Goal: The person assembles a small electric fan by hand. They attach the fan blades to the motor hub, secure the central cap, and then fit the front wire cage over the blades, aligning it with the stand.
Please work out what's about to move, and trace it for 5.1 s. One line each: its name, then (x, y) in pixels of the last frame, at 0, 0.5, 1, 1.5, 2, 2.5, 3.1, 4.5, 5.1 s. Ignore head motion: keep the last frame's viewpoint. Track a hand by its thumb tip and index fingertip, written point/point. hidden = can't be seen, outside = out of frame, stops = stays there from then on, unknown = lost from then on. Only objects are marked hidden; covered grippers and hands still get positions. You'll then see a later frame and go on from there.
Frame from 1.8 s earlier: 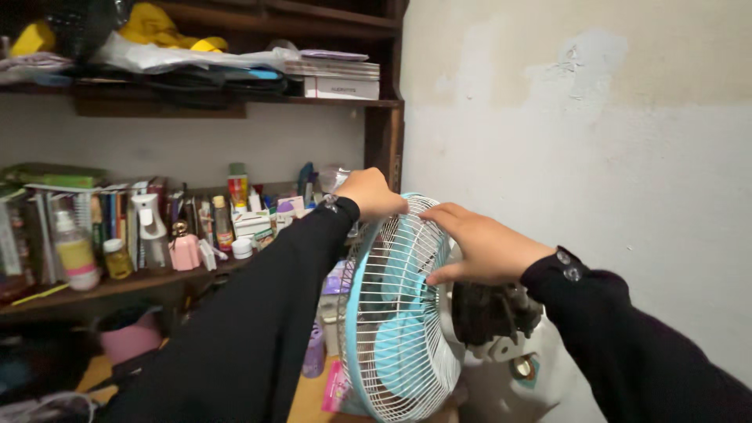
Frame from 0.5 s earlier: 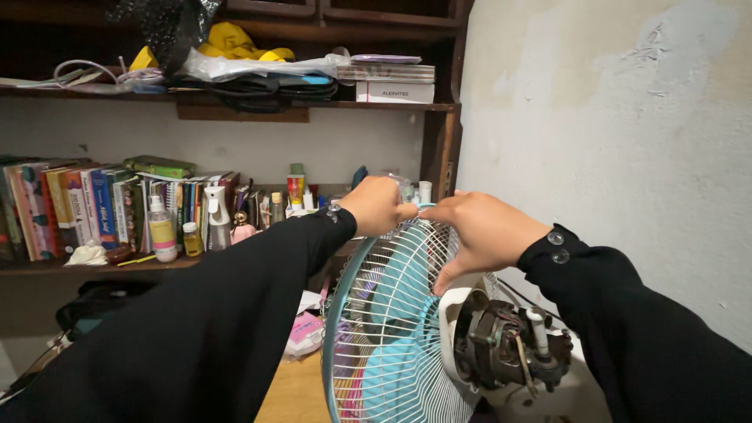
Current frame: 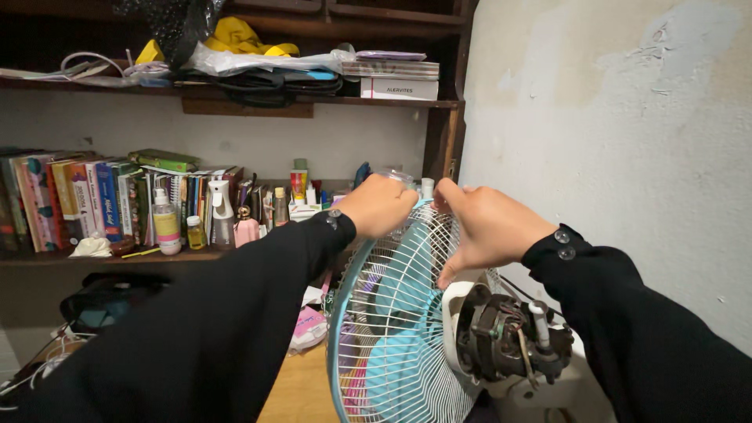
blue and white electric fan with wire cage: (407, 320) (411, 323) (397, 324) (330, 314) (288, 291) (297, 289) (381, 303) (383, 292) (380, 297)
left hand: (404, 208)/(398, 204) (409, 212)/(394, 215) (394, 217)/(388, 222) (331, 207)/(347, 195) (286, 248)/(298, 226) (279, 277)/(281, 233) (291, 413)/(288, 391) (336, 409)/(359, 399) outside/(380, 405)
right hand: (441, 288)/(444, 205) (445, 285)/(432, 205) (404, 262)/(404, 207) (298, 318)/(317, 238) (303, 314)/(322, 241) (328, 346)/(330, 306) outside/(421, 417) outside/(395, 405) outside/(401, 407)

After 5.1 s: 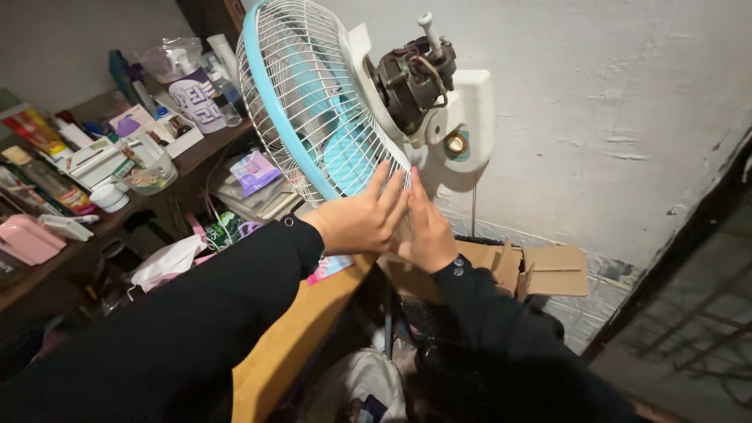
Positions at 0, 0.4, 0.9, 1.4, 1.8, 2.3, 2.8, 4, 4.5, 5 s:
blue and white electric fan with wire cage: (327, 112) (316, 120) (334, 113) (332, 125) (334, 125) (333, 123) (281, 134) (256, 128) (268, 130) (286, 108)
left hand: (386, 235)/(397, 195) (383, 231)/(382, 201) (390, 220)/(401, 194) (399, 229)/(404, 189) (402, 241)/(426, 225) (274, 153)/(260, 61) (195, 97)/outside (162, 127)/(159, 56) (170, 90)/(166, 20) (177, 43)/outside
right hand: (393, 231)/(411, 186) (389, 237)/(405, 186) (409, 240)/(421, 217) (407, 231)/(412, 212) (393, 243)/(410, 195) (370, 237)/(399, 164) (287, 153)/(296, 96) (184, 109)/(170, 42) (198, 81)/(192, 13) (198, 12)/outside

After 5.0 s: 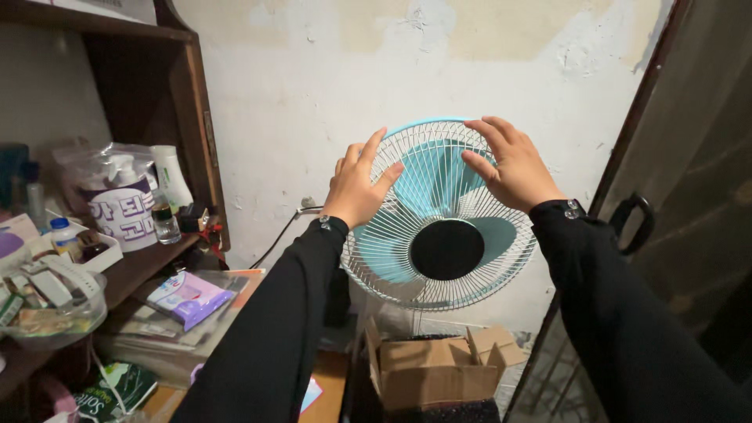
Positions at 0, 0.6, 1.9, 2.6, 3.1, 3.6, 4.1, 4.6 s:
blue and white electric fan with wire cage: (439, 216) (428, 230) (425, 240) stops
left hand: (400, 170)/(381, 131) (389, 211)/(376, 166) (393, 301)/(431, 318) (319, 351)/(310, 293) (354, 348)/(337, 367) (392, 358)/(381, 307) (414, 369)/(400, 315) (427, 368)/(414, 311)
right hand: (465, 157)/(470, 124) (452, 200)/(470, 152) (376, 400)/(364, 336) (397, 380)/(347, 318) (411, 345)/(425, 357) (402, 352)/(422, 306) (424, 342)/(448, 292) (432, 344)/(444, 299)

